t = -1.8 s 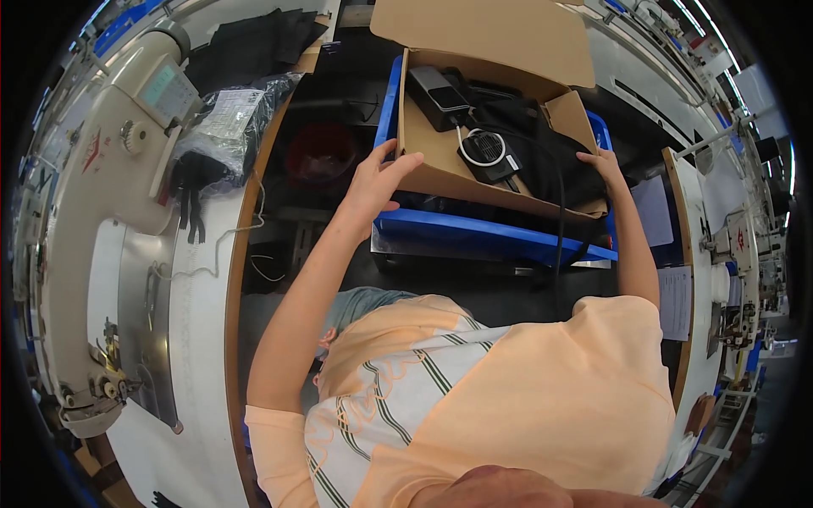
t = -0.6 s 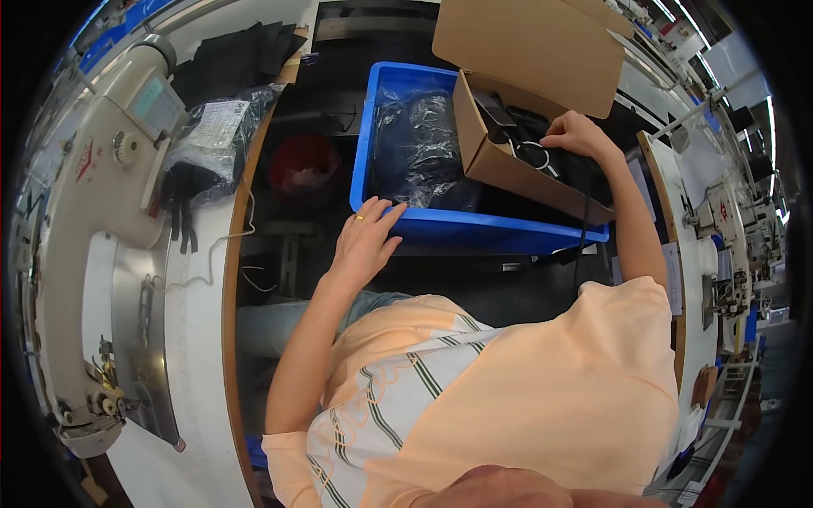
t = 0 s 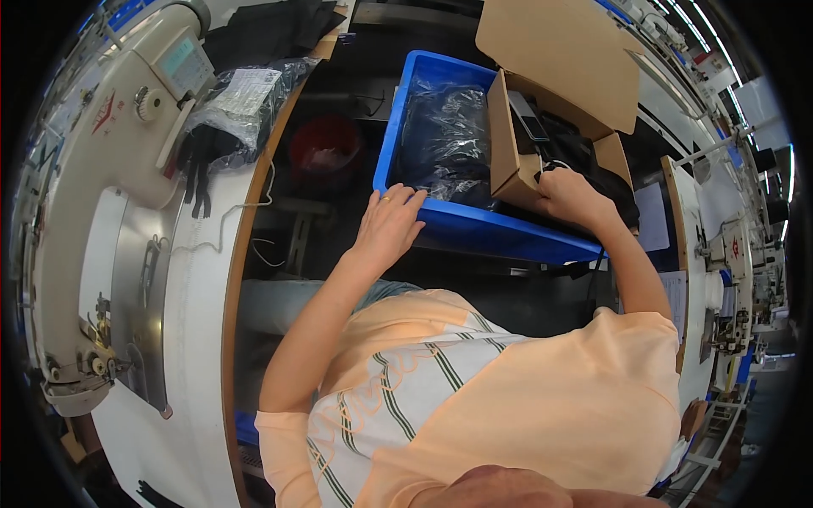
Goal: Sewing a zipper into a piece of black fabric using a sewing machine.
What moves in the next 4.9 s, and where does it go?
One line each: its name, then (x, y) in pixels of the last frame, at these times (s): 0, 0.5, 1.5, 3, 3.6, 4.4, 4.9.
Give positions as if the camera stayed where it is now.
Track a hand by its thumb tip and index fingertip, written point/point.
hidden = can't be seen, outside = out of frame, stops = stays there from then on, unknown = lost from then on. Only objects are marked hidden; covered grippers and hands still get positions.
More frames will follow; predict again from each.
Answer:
clear plastic bag of black parts: (442, 135) (442, 135) (414, 111) (412, 119) stops
black cable: (598, 264) (598, 264) hidden (607, 243) (639, 252) (575, 259) (568, 237)
small black device with white cord loop: (566, 178) (566, 178) (566, 178) (566, 178) (566, 178) (541, 176) (567, 176)
left hand: (417, 224)/(422, 191) (417, 221)/(422, 193) (415, 218)/(423, 193) (408, 211)/(417, 190) stops
right hand: (541, 200)/(549, 194) (522, 193)/(543, 181) (392, 131)/(365, 119) (584, 190)/(592, 199) (590, 176)/(586, 187) (560, 310)/(567, 312) (555, 246)/(571, 249)

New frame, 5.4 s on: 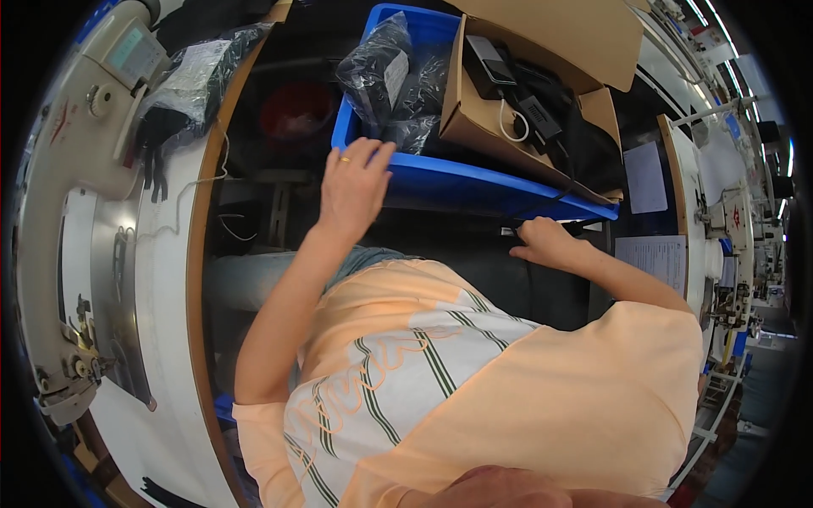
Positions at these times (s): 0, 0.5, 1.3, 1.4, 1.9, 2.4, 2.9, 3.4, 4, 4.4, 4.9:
black cable: (546, 208) (522, 206) (552, 234) (510, 256) (523, 273) (538, 263) (538, 263) (538, 263) hidden hidden hidden
small black device with white cord loop: (537, 118) (537, 118) (537, 118) (537, 118) (538, 126) (518, 129) (524, 131) (520, 128) (543, 139) (500, 144) hidden
left hand: (393, 182)/(401, 156) (446, 235)/(454, 217) (512, 255)/(513, 250) (507, 257)/(507, 251) (511, 264)/(513, 256) (511, 273)/(528, 239) (406, 264)/(405, 216) (335, 291)/(329, 262) (339, 292)/(333, 267) (289, 318)/(278, 291) (215, 400)/(203, 384)
right hand: (518, 255)/(529, 246) (512, 216)/(500, 229) (496, 312)/(493, 302) (518, 275)/(516, 271) (551, 124)/(555, 114) (538, 124)/(526, 129) (537, 75)/(542, 73) (542, 143)/(547, 94) (554, 161)/(565, 122) (320, 137)/(290, 114) (134, 261)/(117, 264)

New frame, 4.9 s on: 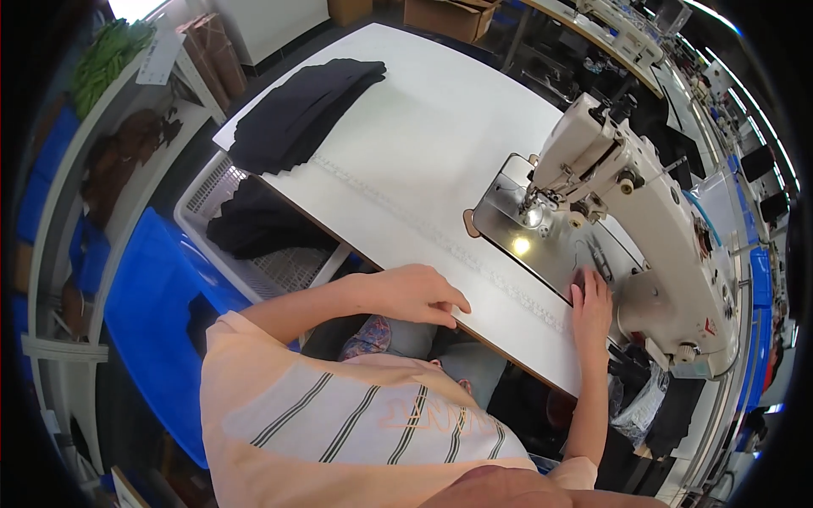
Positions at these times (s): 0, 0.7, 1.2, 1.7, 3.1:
metal thread snips: (600, 262) (597, 258) (578, 299) (600, 308) (600, 308)
black fabric panel with slit: (302, 112) (308, 103) (308, 105) (398, 187) (430, 181)
plain black rectangular fabric piece: (673, 413) (673, 413) (673, 413) (673, 413) (516, 285)
left hand: (445, 331)/(459, 318) (321, 118)/(321, 102) (302, 96)/(303, 88) (416, 185)/(397, 182) (465, 267)/(490, 249)
right hand: (575, 291)/(586, 272) (596, 277)/(601, 259) (568, 327)/(580, 303) (602, 350)/(611, 338) (538, 324)/(536, 317)

